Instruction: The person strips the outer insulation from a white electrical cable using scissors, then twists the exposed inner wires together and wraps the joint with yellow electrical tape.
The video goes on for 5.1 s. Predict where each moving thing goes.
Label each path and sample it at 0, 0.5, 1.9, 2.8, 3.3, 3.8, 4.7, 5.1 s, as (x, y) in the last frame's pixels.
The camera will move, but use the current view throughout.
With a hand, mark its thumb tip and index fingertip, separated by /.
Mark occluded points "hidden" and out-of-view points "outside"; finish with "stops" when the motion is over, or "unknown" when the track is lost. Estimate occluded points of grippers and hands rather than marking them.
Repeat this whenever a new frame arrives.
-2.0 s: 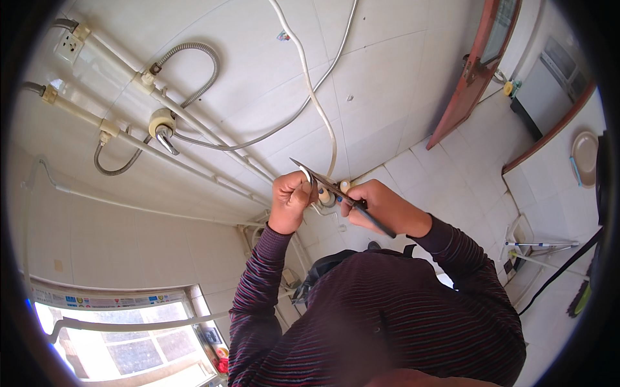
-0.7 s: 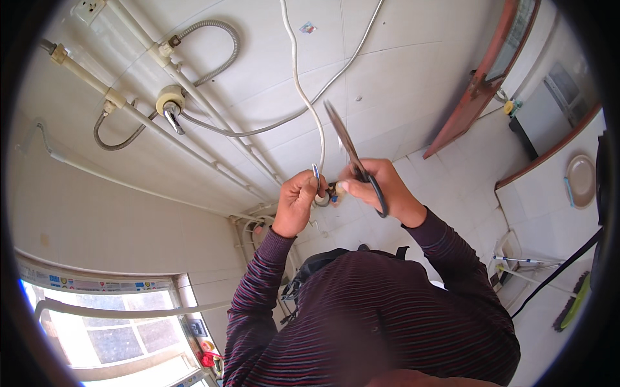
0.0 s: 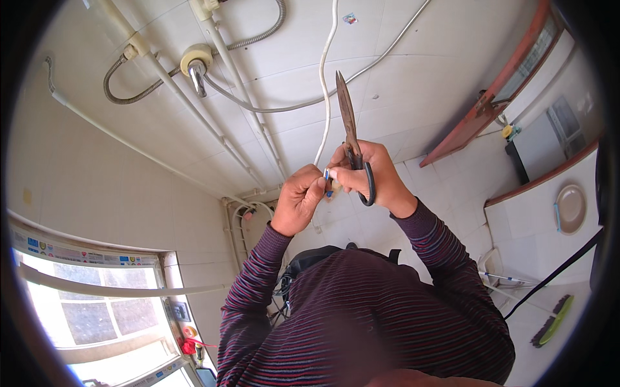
black-handled scissors: (354, 143) (330, 149) (290, 137) (333, 149) (362, 141) (382, 165) (372, 169) (396, 147)
long white electrical cable: (323, 77) (315, 87) (282, 121) (320, 71) (324, 76) (323, 76) (325, 63) (346, 43)
short white cable piece: (312, 220) (293, 228) (266, 252) (291, 244) (312, 228) (311, 238) (319, 225) (323, 219)
left hand: (325, 179)/(326, 191) (294, 191)/(305, 199) (245, 201)/(258, 198) (300, 180)/(311, 188) (327, 169)/(338, 187) (329, 166)/(337, 159) (347, 167)/(349, 163) (353, 153)/(358, 149)
right hand: (335, 170)/(336, 169) (312, 183)/(316, 178) (273, 172)/(277, 168) (312, 166)/(315, 161) (331, 157)/(337, 158) (360, 179)/(367, 168) (373, 191)/(386, 178) (378, 162)/(382, 165)

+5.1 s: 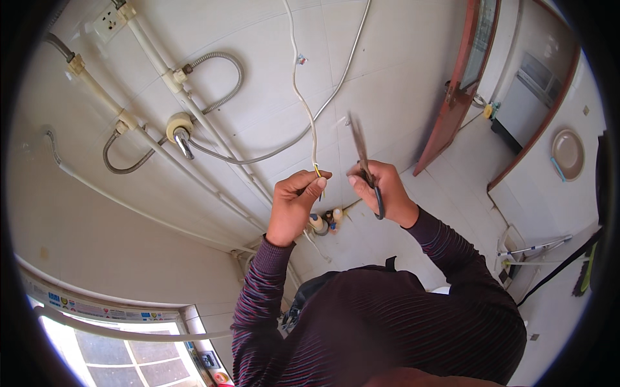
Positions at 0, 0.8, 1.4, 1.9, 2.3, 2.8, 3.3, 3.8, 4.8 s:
black-handled scissors: (365, 164) (408, 120) (404, 122) (391, 118) (376, 122) (354, 174) (354, 179) (355, 180) (357, 193)
long white electrical cable: (295, 87) (298, 71) (290, 67) (288, 91) (280, 97) (278, 103) (279, 106) (291, 101) (326, 108)
short white cable piece: (314, 245) (372, 216) (378, 204) (371, 210) (356, 221) (340, 216) (348, 209) (357, 214) (348, 217)
left hand: (326, 180)/(330, 176) (370, 160)/(369, 157) (365, 152)/(369, 159) (344, 149)/(356, 173) (344, 158)/(347, 160) (331, 167)/(334, 166) (334, 169)/(336, 172) (334, 171)/(339, 178) (333, 178)/(338, 189)
right hand: (352, 182)/(358, 184) (392, 142)/(390, 145) (381, 143)/(382, 139) (375, 142)/(376, 137) (361, 144)/(363, 142) (361, 191)/(362, 178) (362, 194)/(366, 184) (364, 195)/(366, 181) (368, 209)/(368, 206)

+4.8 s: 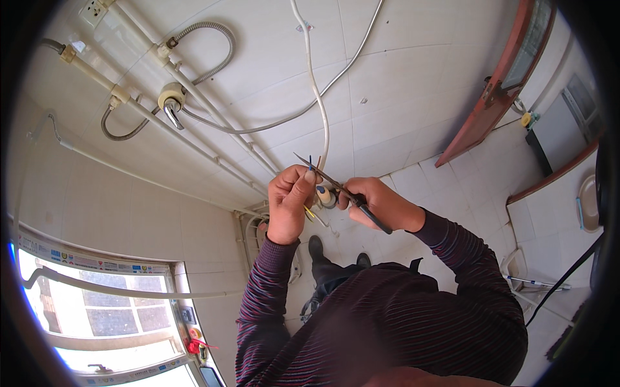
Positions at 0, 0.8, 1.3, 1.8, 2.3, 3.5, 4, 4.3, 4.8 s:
black-handled scissors: (342, 190) (376, 152) (363, 175) (353, 178) (354, 180) (350, 199) (350, 203) (380, 174) (330, 255)
long white electrical cable: (315, 87) (331, 93) (285, 81) (284, 82) (283, 84) (320, 96) (332, 96) (314, 105) (319, 77)
short white cable piece: (319, 219) (337, 223) (330, 223) (336, 218) (341, 212) (320, 226) (322, 232) (312, 233) (262, 293)
left hand: (309, 172)/(315, 183) (310, 180)/(316, 184) (318, 163)/(317, 161) (327, 169)/(324, 168) (329, 170)/(325, 175) (316, 182)/(319, 194) (307, 193)/(316, 203) (280, 184)/(289, 190) (217, 235)/(224, 216)
right hand: (350, 211)/(351, 207) (383, 190)/(369, 196) (366, 201)/(372, 178) (359, 203)/(365, 181) (359, 203)/(365, 190) (361, 224)/(354, 226) (372, 227)/(358, 237) (379, 202)/(359, 196) (338, 256)/(346, 253)

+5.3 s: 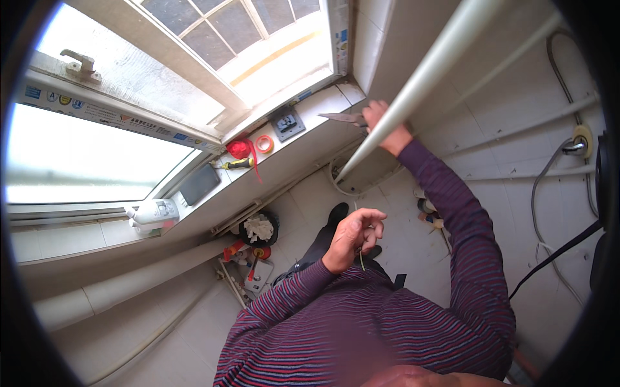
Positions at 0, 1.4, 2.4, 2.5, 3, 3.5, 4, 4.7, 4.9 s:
black-handled scissors: (356, 119) (340, 104) stops
long white electrical cable: (546, 218) (546, 218) (549, 215) (548, 219) (553, 226) (550, 230) (551, 237) (539, 246) (528, 251)
short white cable piece: (360, 253) (469, 265) (486, 265) (490, 263) (493, 260) (491, 266) (494, 269) (496, 281) hidden
left hand: (355, 218)/(383, 214) (492, 253)/(494, 253) (507, 251)/(503, 254) (511, 246)/(507, 250) (522, 241)/(519, 247) (518, 251)/(516, 254) (518, 258)/(514, 261) (503, 278)/(502, 279) (496, 280)/(496, 282)
right hand: (372, 122)/(371, 119) (464, 267)/(455, 260) (524, 249)/(530, 245) (522, 247)/(524, 243) (529, 250)/(523, 247) (520, 259)/(519, 257) (519, 272)/(524, 270) (505, 286)/(505, 288) (497, 294)/(494, 292)

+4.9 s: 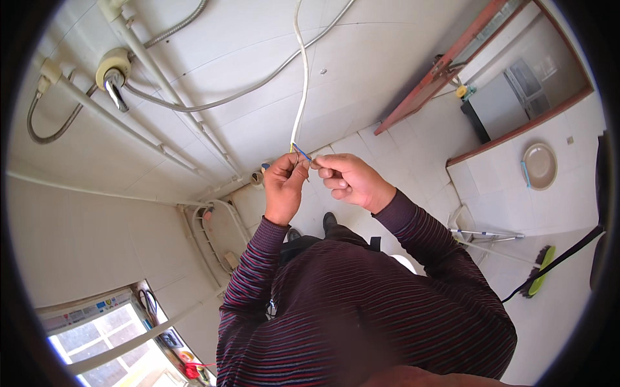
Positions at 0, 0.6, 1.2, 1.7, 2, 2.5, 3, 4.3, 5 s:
long white electrical cable: (306, 75) (315, 78) (305, 81) (279, 82) (292, 83) (276, 88) (279, 87) (272, 99) (261, 110)
short white cable piece: hidden hidden hidden (289, 206) (291, 207) (292, 211) hidden (289, 221) (275, 233)
left hand: (305, 163)/(308, 162) (312, 166)/(315, 163) (304, 171)/(307, 173) (293, 169)/(298, 168) (296, 170)/(300, 170) (289, 171)/(294, 171) (291, 173)/(295, 174) (280, 180)/(286, 180) (269, 191)/(273, 190)
right hand: (327, 159)/(327, 159) (322, 165)/(321, 163) (320, 153)/(317, 160) (316, 170)/(316, 159) (308, 170)/(310, 168) (306, 177)/(307, 162) (312, 175)/(311, 162) (296, 184)/(301, 175) (286, 189)/(288, 185)

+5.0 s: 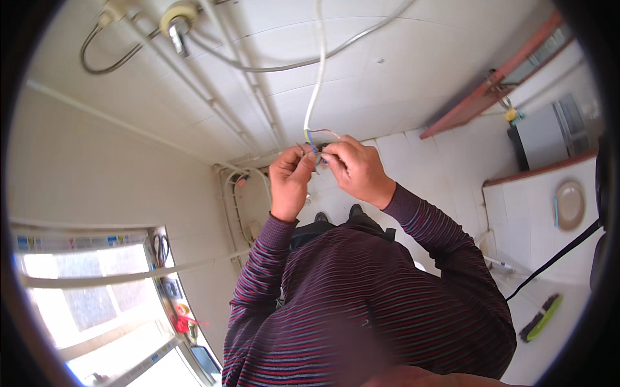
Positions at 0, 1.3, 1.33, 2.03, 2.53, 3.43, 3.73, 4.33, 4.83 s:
long white electrical cable: (322, 68) (293, 116) (291, 116) (223, 186) (228, 177) (296, 125) (305, 132) (300, 134) (304, 138)
short white cable piece: (308, 198) (270, 285) (268, 288) (242, 286) (226, 284) (278, 263) (284, 264) (276, 246) (274, 249)
yellow electrical tape roll: (181, 310) (181, 310) (181, 310) (181, 310) (212, 301) (304, 255) (310, 248) (301, 250) (300, 255)
left hand: (311, 156)/(316, 156) (274, 233)/(274, 225) (272, 234)/(273, 225) (246, 237)/(246, 235) (242, 234)/(245, 230) (285, 240)/(284, 230) (296, 243)/(295, 234) (298, 245)/(295, 228) (298, 253)/(300, 240)
right hand: (329, 157)/(331, 153) (277, 214)/(290, 222) (278, 215)/(291, 224) (198, 309)/(188, 304) (226, 304)/(225, 297) (322, 244)/(314, 250) (322, 255)/(316, 235) (312, 256)/(315, 241) (316, 254)/(305, 251)

